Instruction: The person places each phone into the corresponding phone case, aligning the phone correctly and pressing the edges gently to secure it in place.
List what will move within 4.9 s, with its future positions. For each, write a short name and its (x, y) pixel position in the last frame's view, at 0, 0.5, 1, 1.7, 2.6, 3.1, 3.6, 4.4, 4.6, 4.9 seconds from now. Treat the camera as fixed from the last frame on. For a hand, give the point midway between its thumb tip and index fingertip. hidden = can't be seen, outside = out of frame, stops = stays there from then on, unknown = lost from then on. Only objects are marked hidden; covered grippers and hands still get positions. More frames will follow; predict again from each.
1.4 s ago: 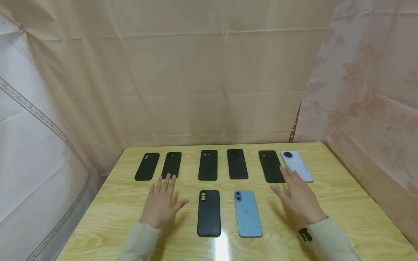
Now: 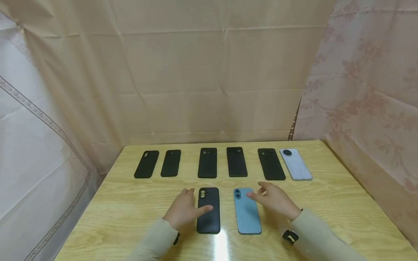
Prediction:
left hand: (203, 199) (208, 204) (211, 204) (210, 205) (210, 205) (209, 206) (209, 205) (207, 202) stops
right hand: (253, 188) (248, 199) (245, 202) (243, 208) (244, 207) (244, 209) (245, 208) (245, 206) stops

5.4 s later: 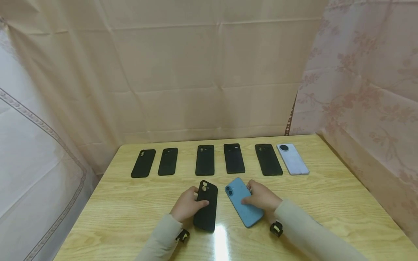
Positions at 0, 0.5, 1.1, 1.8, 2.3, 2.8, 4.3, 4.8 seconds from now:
black phone case: (206, 206) (204, 202) (201, 195) (200, 190) (200, 190) (203, 185) (223, 185) (223, 185)
light blue phone: (244, 202) (244, 202) (245, 187) (242, 181) (237, 182) (233, 184) (225, 185) (224, 185)
left hand: (206, 198) (202, 194) (199, 186) (197, 181) (197, 179) (199, 175) (220, 175) (220, 177)
right hand: (245, 198) (246, 196) (248, 180) (248, 170) (246, 170) (242, 171) (234, 173) (228, 174)

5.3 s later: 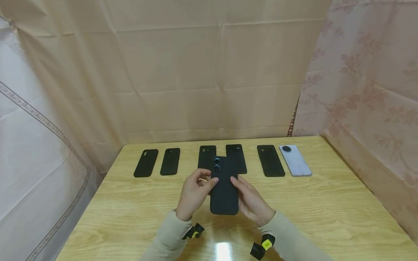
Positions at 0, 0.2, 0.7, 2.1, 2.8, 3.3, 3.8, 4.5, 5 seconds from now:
left hand: (217, 177) (216, 177) (215, 177) (214, 178) (212, 166) (212, 165) (212, 167) (213, 173) (217, 183)

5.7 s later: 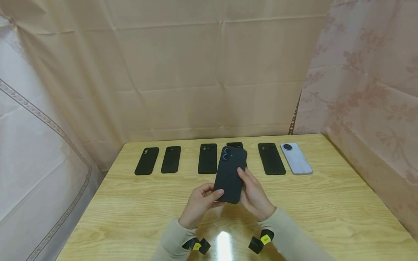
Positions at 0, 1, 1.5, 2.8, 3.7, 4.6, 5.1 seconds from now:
left hand: (224, 190) (211, 180) (208, 179) (206, 171) (208, 176) stops
right hand: (237, 165) (237, 166) (243, 163) (244, 169) (248, 167) stops

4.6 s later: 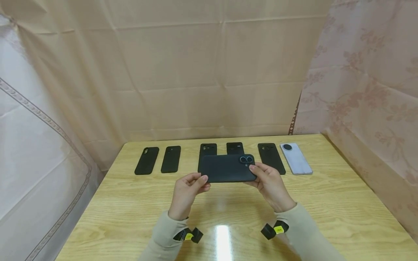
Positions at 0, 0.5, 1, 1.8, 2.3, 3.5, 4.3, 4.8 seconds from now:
black phone case: (227, 168) (227, 168) (227, 168) (227, 166) (227, 166) (227, 170) (226, 184) (231, 181)
light blue phone: (227, 168) (227, 168) (227, 168) (227, 166) (227, 166) (227, 170) (226, 184) (231, 181)
left hand: (208, 177) (207, 177) (208, 178) (208, 177) (208, 177) (213, 173) (220, 177) (224, 177)

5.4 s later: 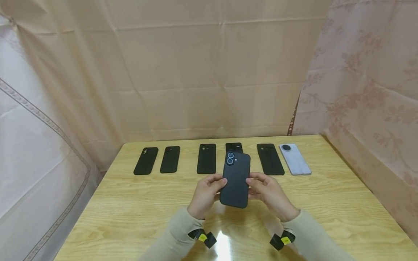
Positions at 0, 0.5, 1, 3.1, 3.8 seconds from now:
black phone case: (235, 180) (246, 181) (266, 185) (315, 207) (319, 209)
light blue phone: (235, 180) (246, 181) (266, 185) (315, 207) (319, 209)
left hand: (228, 179) (236, 181) (257, 187) (305, 212) (310, 213)
right hand: (246, 178) (256, 178) (277, 179) unknown

